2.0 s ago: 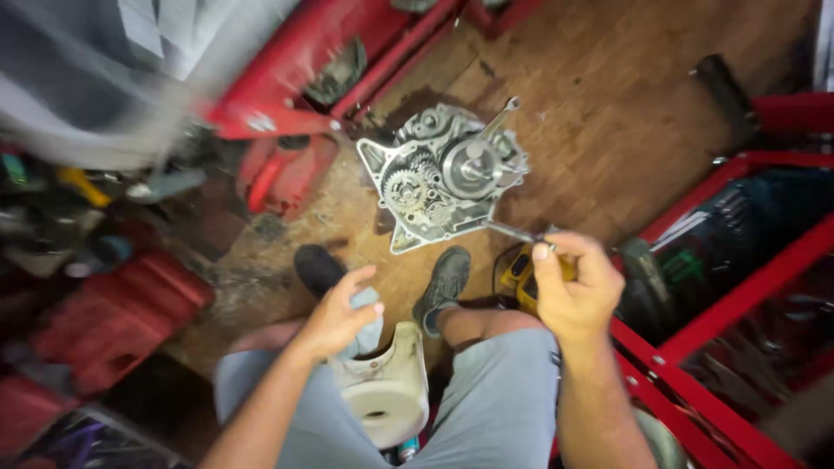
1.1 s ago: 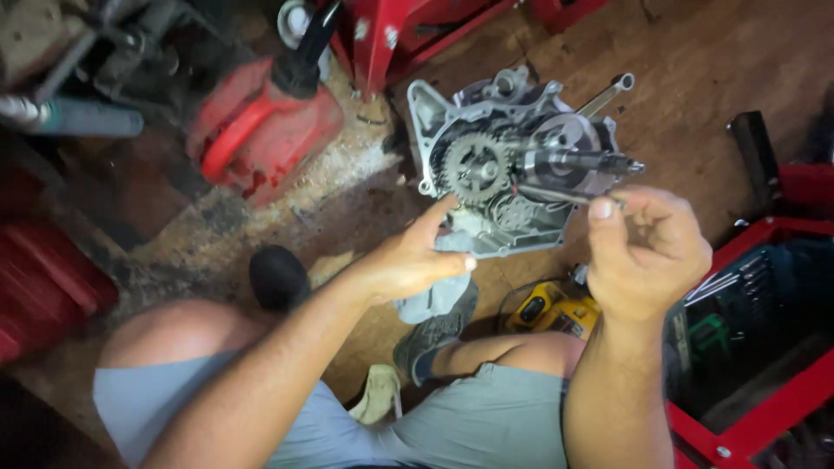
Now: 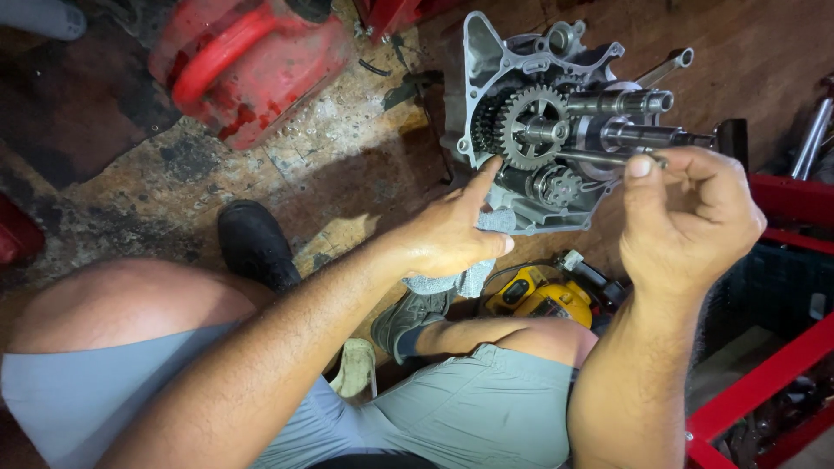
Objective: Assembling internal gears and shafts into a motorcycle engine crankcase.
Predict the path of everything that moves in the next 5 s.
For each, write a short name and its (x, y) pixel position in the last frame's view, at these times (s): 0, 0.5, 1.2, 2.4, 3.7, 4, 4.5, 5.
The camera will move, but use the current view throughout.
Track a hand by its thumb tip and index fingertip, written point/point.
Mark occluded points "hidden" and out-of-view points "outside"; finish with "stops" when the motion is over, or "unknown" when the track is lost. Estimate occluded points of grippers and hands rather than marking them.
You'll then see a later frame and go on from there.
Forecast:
thin steel shift fork rod: (599, 158) (586, 156) (593, 159) (583, 165) (588, 161) (584, 157) hidden hidden
blue-grey rag: (467, 264) (473, 263) (481, 275) (555, 261) (562, 260) (564, 258) (562, 261) (559, 263)
left hand: (508, 244)/(495, 155) (507, 240)/(498, 151) (511, 248)/(506, 158) (598, 194)/(532, 173) (575, 209)/(497, 151) (570, 213)/(496, 157) (573, 213)/(494, 158) (585, 211)/(497, 155)
right hand: (641, 152)/(660, 159) (611, 154)/(632, 163) (606, 148)/(637, 173) (595, 168)/(609, 168) (593, 163)/(606, 163) (579, 169)/(588, 169) (577, 165)/(580, 178) (576, 169)/(575, 181)

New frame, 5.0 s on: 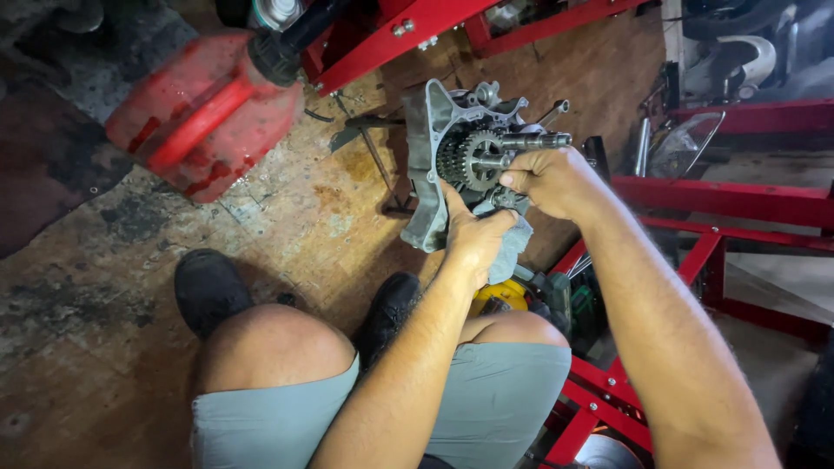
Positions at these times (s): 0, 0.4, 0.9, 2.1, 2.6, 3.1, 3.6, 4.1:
blue-grey rag: (508, 248) (508, 248) (506, 250) (506, 282) stops
shift drum with star-shaped cam: (506, 199) (506, 199) (506, 199) (487, 202) (490, 205) (491, 209) (493, 205) (484, 203)
left hand: (521, 206)/(448, 175) (519, 205)/(446, 171) (518, 208)/(444, 179) (513, 255)/(462, 207) stops
right hand: (506, 179)/(507, 188) (497, 173)/(501, 174) (508, 191)/(510, 182) (498, 208)/(512, 193) (496, 197)/(507, 199) (509, 213)/(499, 207) (497, 209)/(515, 194) (490, 194)/(515, 207)

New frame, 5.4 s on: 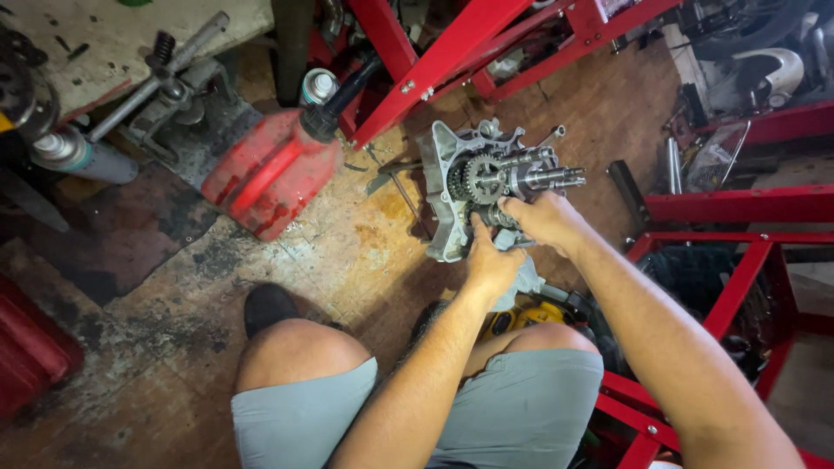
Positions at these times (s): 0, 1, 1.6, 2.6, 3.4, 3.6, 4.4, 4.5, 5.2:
blue-grey rag: (521, 279) (512, 286) (507, 292) (380, 226) (338, 206) (356, 203) (489, 187) (492, 186) (498, 184)
left hand: (522, 253)/(473, 220) (523, 261)/(475, 225) (523, 266)/(480, 229) (404, 199)/(368, 129) (351, 176)/(311, 109) (377, 179)/(343, 113) (490, 196)/(505, 173) (490, 193)/(502, 177) (496, 189)/(504, 174)
right hand: (500, 210)/(519, 227) (502, 228)/(513, 210) (504, 233)/(515, 210) (501, 209)/(520, 239) (508, 227)/(512, 205) (512, 227)/(514, 205) (522, 153)/(540, 158) (529, 146)/(533, 157) (534, 180)/(557, 174)

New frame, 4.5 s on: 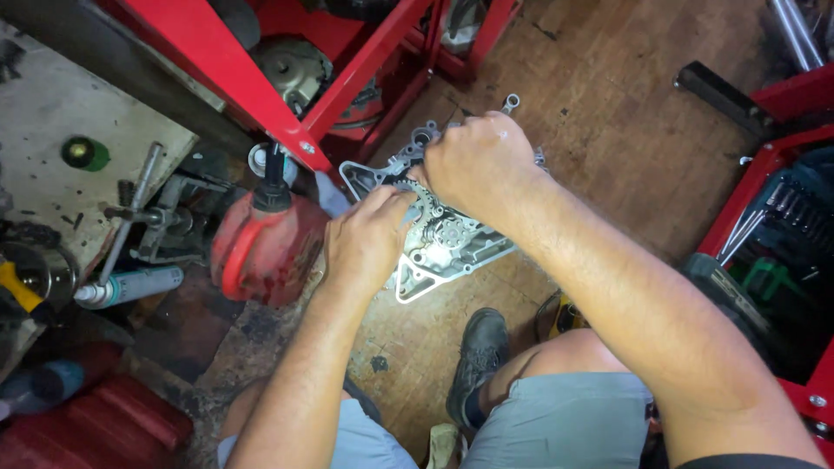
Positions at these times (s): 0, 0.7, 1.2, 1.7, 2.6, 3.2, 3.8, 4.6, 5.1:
right hand: (422, 159)/(444, 164) (424, 204)/(464, 180) (441, 247)/(455, 208) (422, 173)/(434, 160) (440, 247)/(460, 222) (419, 180)/(449, 163) (420, 226)/(467, 194) (433, 256)/(458, 224) (425, 184)/(445, 163)

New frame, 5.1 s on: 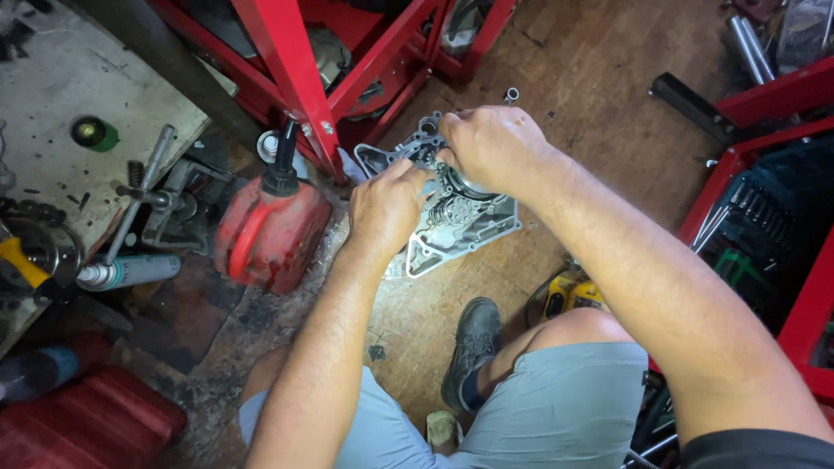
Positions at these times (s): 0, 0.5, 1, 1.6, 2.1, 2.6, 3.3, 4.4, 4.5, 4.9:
right hand: (442, 160)/(460, 142) (460, 227)/(476, 208) (456, 227)/(470, 197) (438, 160)/(460, 139) (447, 178)/(483, 157) (455, 233)/(469, 201) (456, 178)/(471, 162) (452, 198)/(471, 178) (453, 232)/(465, 202) (450, 228)/(464, 199)

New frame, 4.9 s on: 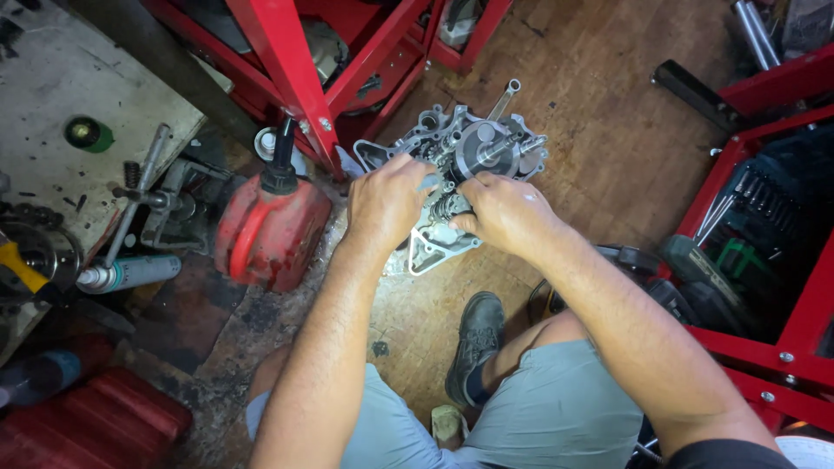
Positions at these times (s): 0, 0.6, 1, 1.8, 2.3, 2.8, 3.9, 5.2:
left hand: (434, 186)/(436, 172) (433, 188)/(434, 172) (433, 186)/(435, 172) (432, 188)/(432, 175) (426, 188)/(429, 177) (432, 187)/(434, 173) (430, 186)/(430, 164) (415, 190)/(438, 171)
right hand: (452, 225)/(466, 195) (440, 146)/(464, 137) (437, 150)/(467, 136) (440, 153)/(474, 136) (444, 173)/(479, 144) (446, 223)/(479, 204) (449, 228)/(470, 201) (447, 146)/(453, 128)

